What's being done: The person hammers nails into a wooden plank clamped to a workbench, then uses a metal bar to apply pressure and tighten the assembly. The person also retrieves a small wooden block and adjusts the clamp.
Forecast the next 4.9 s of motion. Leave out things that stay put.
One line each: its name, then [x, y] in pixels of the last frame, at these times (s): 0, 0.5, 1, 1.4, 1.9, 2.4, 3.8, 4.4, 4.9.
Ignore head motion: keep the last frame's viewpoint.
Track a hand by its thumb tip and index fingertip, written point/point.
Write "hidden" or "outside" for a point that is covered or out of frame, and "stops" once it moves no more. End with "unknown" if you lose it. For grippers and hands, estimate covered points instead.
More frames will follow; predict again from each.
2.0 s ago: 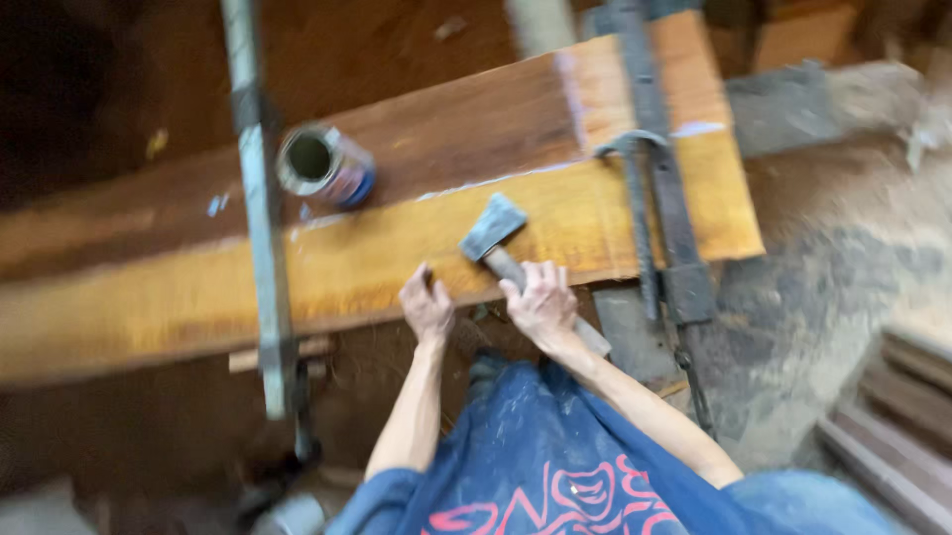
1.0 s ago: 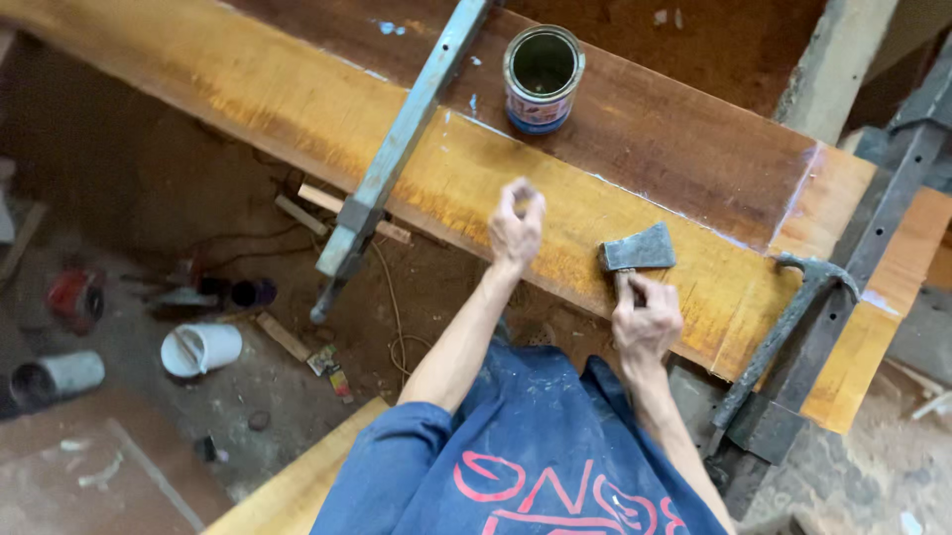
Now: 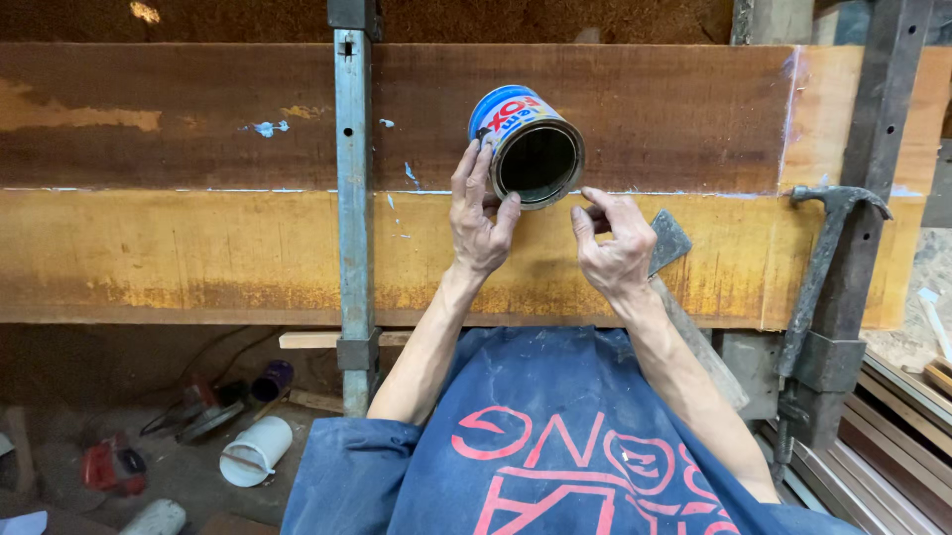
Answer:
open blue-labelled tin can: [527, 144] [531, 144] [542, 132] [544, 131] [498, 119] stops
metal claw hammer: [817, 267] [817, 267] [817, 267] [817, 267] [817, 267] [817, 267] outside outside outside
small bunch of nails: hidden hidden hidden hidden [579, 130] [633, 194] [787, 14] [786, 16] [784, 26]
left hand: [511, 194]/[485, 146] [518, 193]/[489, 146] [536, 191]/[526, 139] [537, 187]/[520, 139] [486, 146]/[433, 124] [623, 197]/[626, 183] [790, 17]/[781, 22] [782, 25]/[781, 18] [773, 39]/[778, 31]
right hand: [577, 209]/[586, 190] [576, 217]/[584, 199] [529, 159]/[534, 149] [514, 154]/[514, 144] [610, 121]/[610, 114] [642, 205]/[636, 204] outside outside outside

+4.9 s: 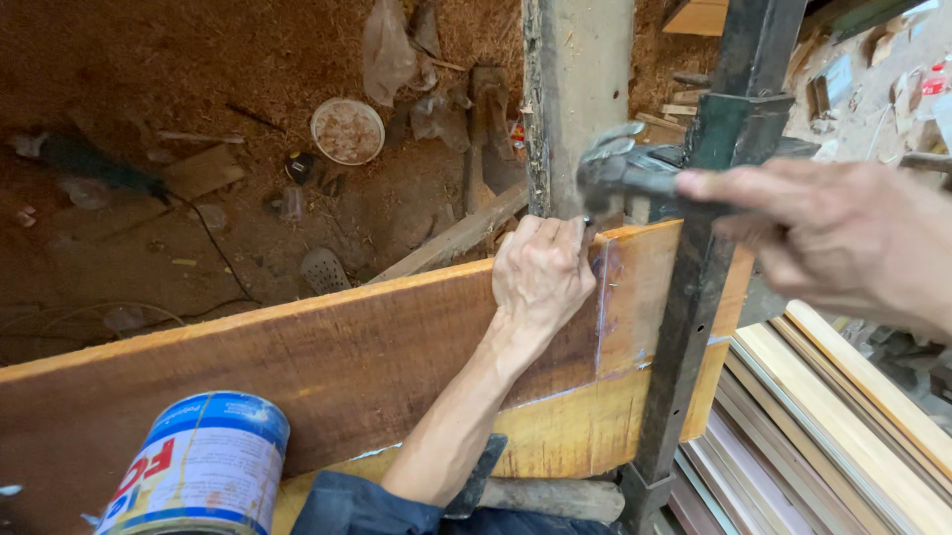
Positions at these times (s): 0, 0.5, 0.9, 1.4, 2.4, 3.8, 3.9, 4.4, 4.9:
metal claw hammer: [687, 186] [704, 133] [665, 176] [661, 141] [660, 196] [687, 106] [662, 198] [656, 218] [670, 221]
small bunch of nails: [586, 226] [584, 222] hidden hidden hidden [535, 235] [536, 238] [526, 238] [528, 244]
left hand: [574, 242]/[579, 234] [588, 229]/[575, 244] [579, 236]/[574, 248] [583, 227]/[559, 242] [580, 229]/[547, 222] [532, 241]/[529, 230] [530, 238]/[529, 229] [525, 242]/[523, 233] [527, 247]/[529, 240]
right hand: [735, 216]/[687, 180] [741, 175]/[715, 140] [712, 194]/[677, 159] [726, 204]/[677, 170] [694, 192]/[644, 147] [698, 220]/[630, 174] [720, 233]/[653, 189] [697, 230]/[640, 191] [700, 237]/[644, 182]

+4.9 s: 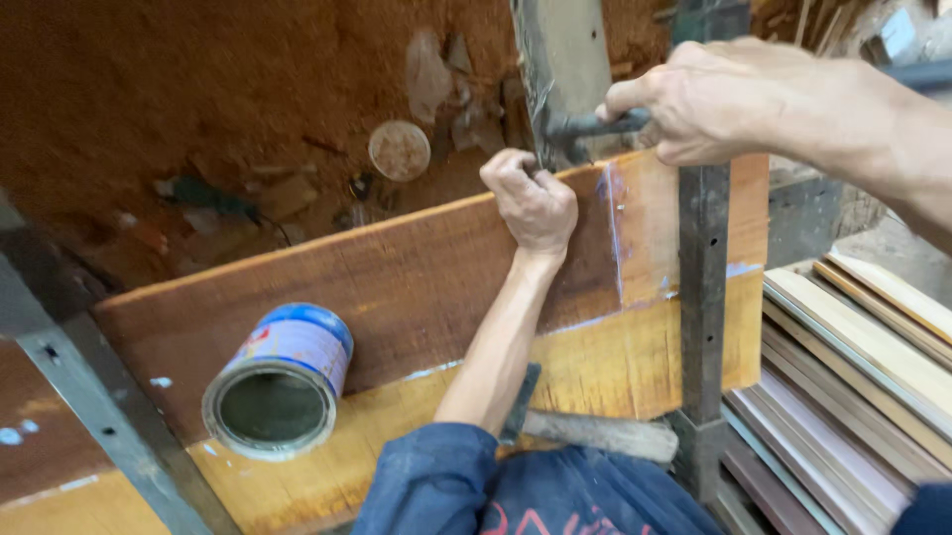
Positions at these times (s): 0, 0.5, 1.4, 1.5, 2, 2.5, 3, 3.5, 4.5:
hatchet with wooden handle: [567, 428] [567, 428] [567, 428] [567, 428] [567, 428] [567, 428] [567, 428] [567, 428] [542, 434]
metal claw hammer: [640, 117] [685, 211] [638, 315] [624, 319] [590, 367] [586, 362] [558, 374] [565, 424] [565, 424]
left hand: [532, 174]/[529, 161] [532, 160]/[528, 144] [527, 144]/[528, 112] [535, 144]/[534, 122] [555, 210]/[598, 186] [523, 294]/[547, 280] [459, 367]/[453, 354] [451, 378]/[458, 372] [397, 436]/[384, 427]
right hand: [662, 120]/[611, 87] [677, 230]/[685, 173] [622, 327]/[632, 299] [617, 333]/[624, 304] [587, 379]/[572, 353] [586, 381]/[570, 350] [558, 380]/[563, 350] [623, 329]/[643, 295] [530, 454]/[552, 433]

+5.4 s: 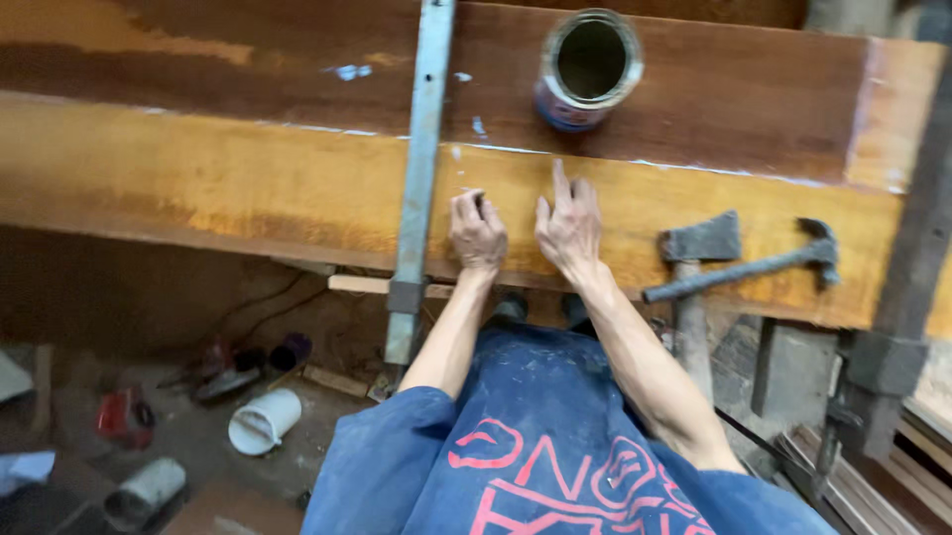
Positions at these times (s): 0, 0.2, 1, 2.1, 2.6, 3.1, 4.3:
small bunch of nails: [479, 201] [467, 206] [463, 209] hidden [748, 102] stops
left hand: [485, 199]/[479, 189] [475, 201]/[467, 192] [473, 201]/[463, 193] [756, 134]/[764, 115] [755, 106]/[756, 94] stops
right hand: [539, 200]/[561, 156] [524, 187]/[553, 147] [503, 185]/[485, 145] [834, 146]/[869, 102] [832, 146]/[848, 103] [834, 137]/[860, 88] [837, 98]/[871, 43]

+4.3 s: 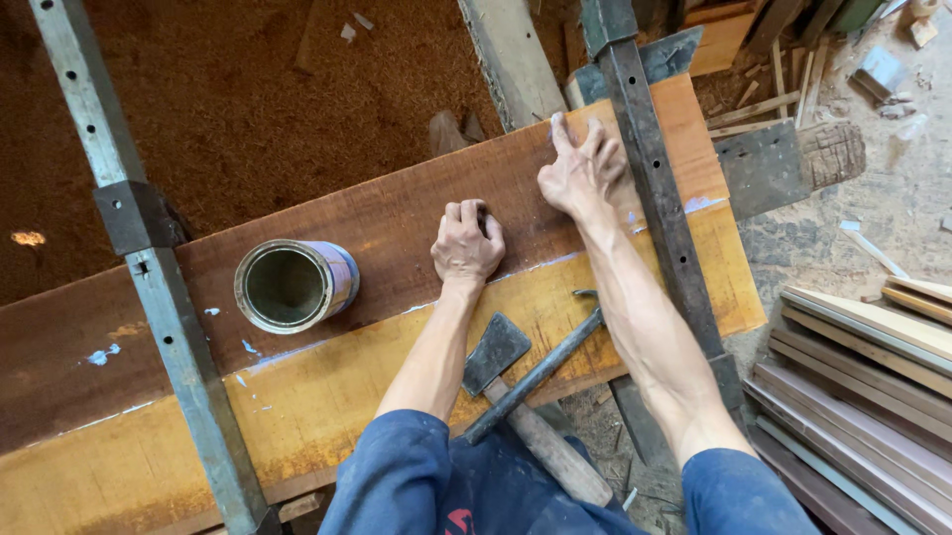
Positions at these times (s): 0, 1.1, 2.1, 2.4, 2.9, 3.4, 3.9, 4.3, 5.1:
right hand: [555, 174]/[556, 118] [582, 240]/[578, 196] [596, 267]/[594, 218] [600, 266]/[599, 217] [580, 243]/[592, 200] [572, 229]/[568, 190] [559, 180]/[566, 139] [552, 152]/[564, 109] [519, 175]/[565, 135]

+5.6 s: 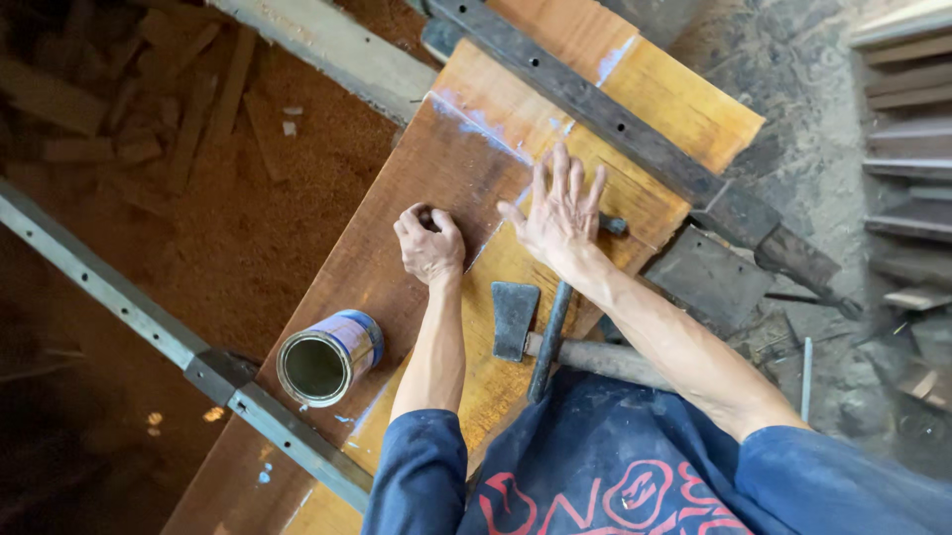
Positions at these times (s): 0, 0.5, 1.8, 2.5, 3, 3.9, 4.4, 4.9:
small bunch of nails: [428, 220] [423, 213] [438, 402] [393, 465] [394, 467] outside stops
left hand: [433, 210]/[422, 208] [431, 209]/[420, 205] [435, 394]/[426, 394] [393, 460]/[383, 460] [393, 461]/[382, 461] outside outside outside
right hand: [503, 207]/[543, 155] [503, 222]/[535, 166] [468, 369]/[440, 340] [406, 416]/[369, 401] [381, 417]/[345, 400] [344, 503]/[313, 464] [333, 512]/[297, 482] outside

